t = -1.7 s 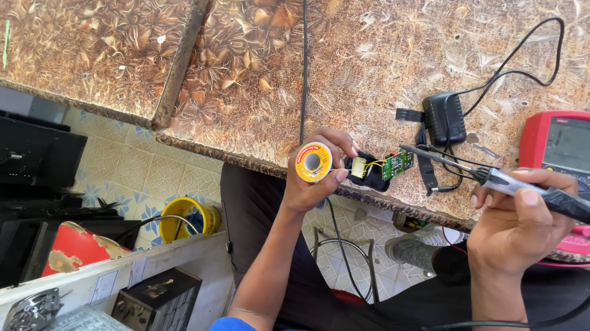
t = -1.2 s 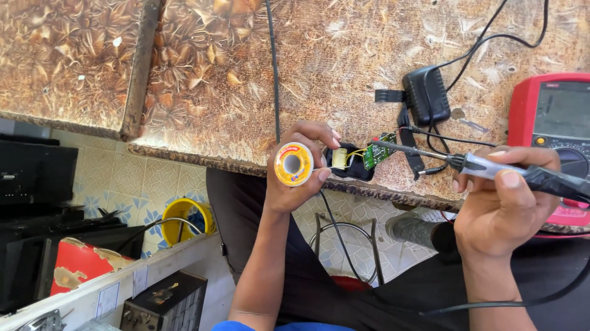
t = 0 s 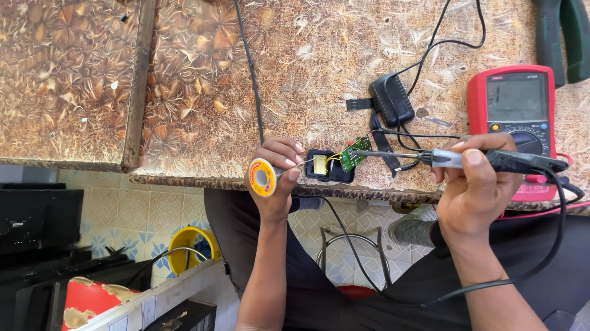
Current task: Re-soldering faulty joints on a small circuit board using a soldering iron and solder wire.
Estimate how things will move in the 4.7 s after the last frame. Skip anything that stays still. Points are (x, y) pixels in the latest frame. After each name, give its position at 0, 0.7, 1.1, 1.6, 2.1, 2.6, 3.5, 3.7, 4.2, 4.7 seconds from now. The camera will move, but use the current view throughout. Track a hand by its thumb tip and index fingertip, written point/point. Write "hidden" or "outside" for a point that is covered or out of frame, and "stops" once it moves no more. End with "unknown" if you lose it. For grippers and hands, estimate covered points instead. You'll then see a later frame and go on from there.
grey and black soldering iron: (454, 160) (463, 157) (460, 156) (458, 158) (458, 159) (453, 163) (441, 164) stops
solder wire spool with yellow label: (263, 177) (285, 183) (290, 184) (290, 187) (302, 187) (308, 187) (313, 187) stops
left hand: (295, 170)/(290, 166) (318, 176)/(311, 168) (321, 175)/(315, 174) (322, 173)/(314, 177) (334, 174)/(323, 175) (338, 171)/(327, 174) (339, 167)/(328, 172) stops
right hand: (469, 154)/(466, 154) (482, 152)/(477, 154) (477, 151)/(475, 152) (476, 152)/(473, 154) (476, 153)/(473, 157) (472, 156)/(468, 158) (458, 156)/(454, 158) stops

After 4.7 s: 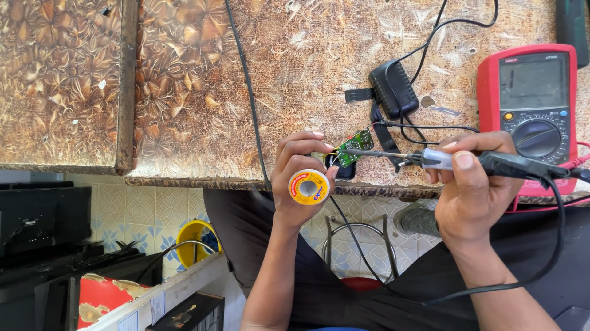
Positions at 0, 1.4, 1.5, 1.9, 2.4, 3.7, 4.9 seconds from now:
grey and black soldering iron: (442, 160) (435, 187) (435, 187) (464, 168) (454, 160) (435, 180) (431, 184)
right hand: (462, 154)/(457, 153) (445, 190)/(446, 179) (445, 190)/(446, 179) (483, 167)/(482, 161) (460, 168)/(469, 152) (445, 200)/(437, 187) (442, 205)/(432, 191)

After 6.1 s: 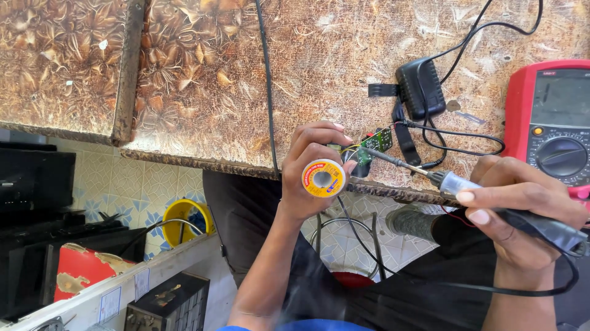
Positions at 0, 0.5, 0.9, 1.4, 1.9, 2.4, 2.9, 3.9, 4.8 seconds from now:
grey and black soldering iron: (463, 188) (466, 187) (465, 188) (465, 189) (468, 188) (496, 170) (465, 162) (338, 216) (317, 200)
solder wire spool with yellow label: (323, 178) (323, 179) (326, 179) (328, 179) (327, 178) (309, 169) (282, 163) (235, 126) (239, 126)
left hand: (354, 160)/(340, 164) (356, 159)/(341, 163) (359, 159)/(344, 164) (361, 159)/(345, 164) (360, 158)/(345, 164) (343, 160)/(332, 163) (312, 158)/(300, 159) (236, 126)/(213, 114) (243, 126)/(221, 113)
right hand: (472, 210)/(461, 195) (477, 211)/(464, 195) (475, 211)/(464, 196) (473, 211)/(462, 193) (477, 213)/(468, 192) (506, 187)/(507, 169) (461, 183)/(459, 164) (329, 225)/(316, 226) (338, 223)/(307, 218)

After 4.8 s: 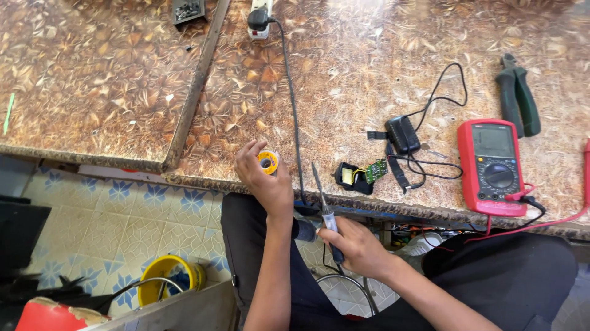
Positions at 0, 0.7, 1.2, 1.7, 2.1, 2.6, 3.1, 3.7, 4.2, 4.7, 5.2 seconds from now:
grey and black soldering iron: (330, 222) (337, 221) (341, 220) (341, 221) (340, 221) (341, 221) (362, 218) (403, 201) (208, 119) outside outside
left hand: (277, 158)/(265, 145) (289, 149)/(268, 143) (273, 152)/(263, 147) (272, 156)/(264, 148) (272, 156)/(265, 149) (271, 157)/(265, 148) (288, 171)/(288, 172) (399, 257)/(368, 252) (219, 149)/(232, 163) outside/(138, 31) outside/(158, 10)
right hand: (347, 244)/(324, 235) (343, 240)/(326, 233) (348, 236)/(330, 231) (349, 236)/(330, 230) (353, 236)/(330, 230) (355, 236)/(330, 230) (352, 234)/(345, 225) (385, 238)/(384, 203) (366, 225)/(359, 209) (353, 222)/(341, 214) (354, 224)/(342, 215)

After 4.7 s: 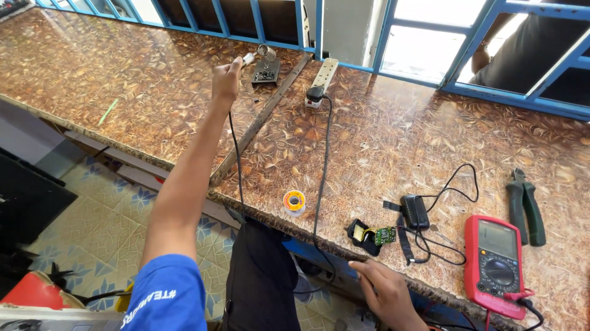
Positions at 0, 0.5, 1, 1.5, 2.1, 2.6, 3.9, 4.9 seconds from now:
grey and black soldering iron: (246, 61) (257, 58) (264, 60) stops
left hand: (240, 58)/(235, 79) (256, 54)/(248, 68) (307, 123)/(306, 116) (340, 219)/(347, 220) (347, 233)/(353, 231) (348, 233)/(354, 230) (348, 234)/(354, 232) (355, 236)/(360, 229)
right hand: (358, 274)/(349, 262) (358, 276)/(349, 264) (357, 269)/(348, 263) (374, 275)/(369, 266) (405, 244)/(413, 226) (404, 244)/(410, 230) (410, 247)/(407, 217) (395, 241)/(390, 218)

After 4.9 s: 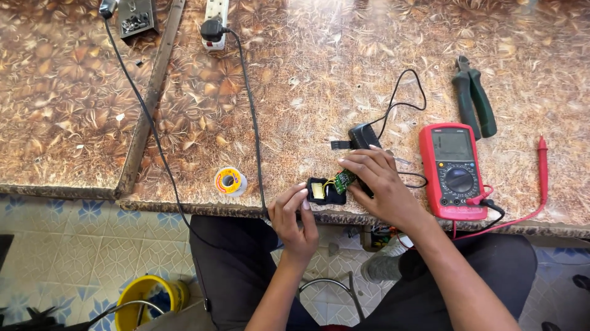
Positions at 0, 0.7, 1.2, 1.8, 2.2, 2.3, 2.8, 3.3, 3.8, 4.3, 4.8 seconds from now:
left hand: (305, 201)/(308, 192) (318, 200)/(307, 187) (315, 202)/(306, 189) (318, 202)/(308, 190) (319, 202)/(309, 190) (320, 203)/(309, 192) (318, 202)/(310, 193) (322, 201)/(309, 192) stops
right hand: (351, 187)/(339, 164) (344, 190)/(340, 168) (348, 186)/(345, 168) (351, 184)/(349, 161) (351, 189)/(353, 163) (351, 191)/(353, 165) (345, 194)/(351, 163) (483, 145)/(426, 113) (365, 175)/(357, 170) (398, 161)/(395, 155) (397, 166)/(400, 161)

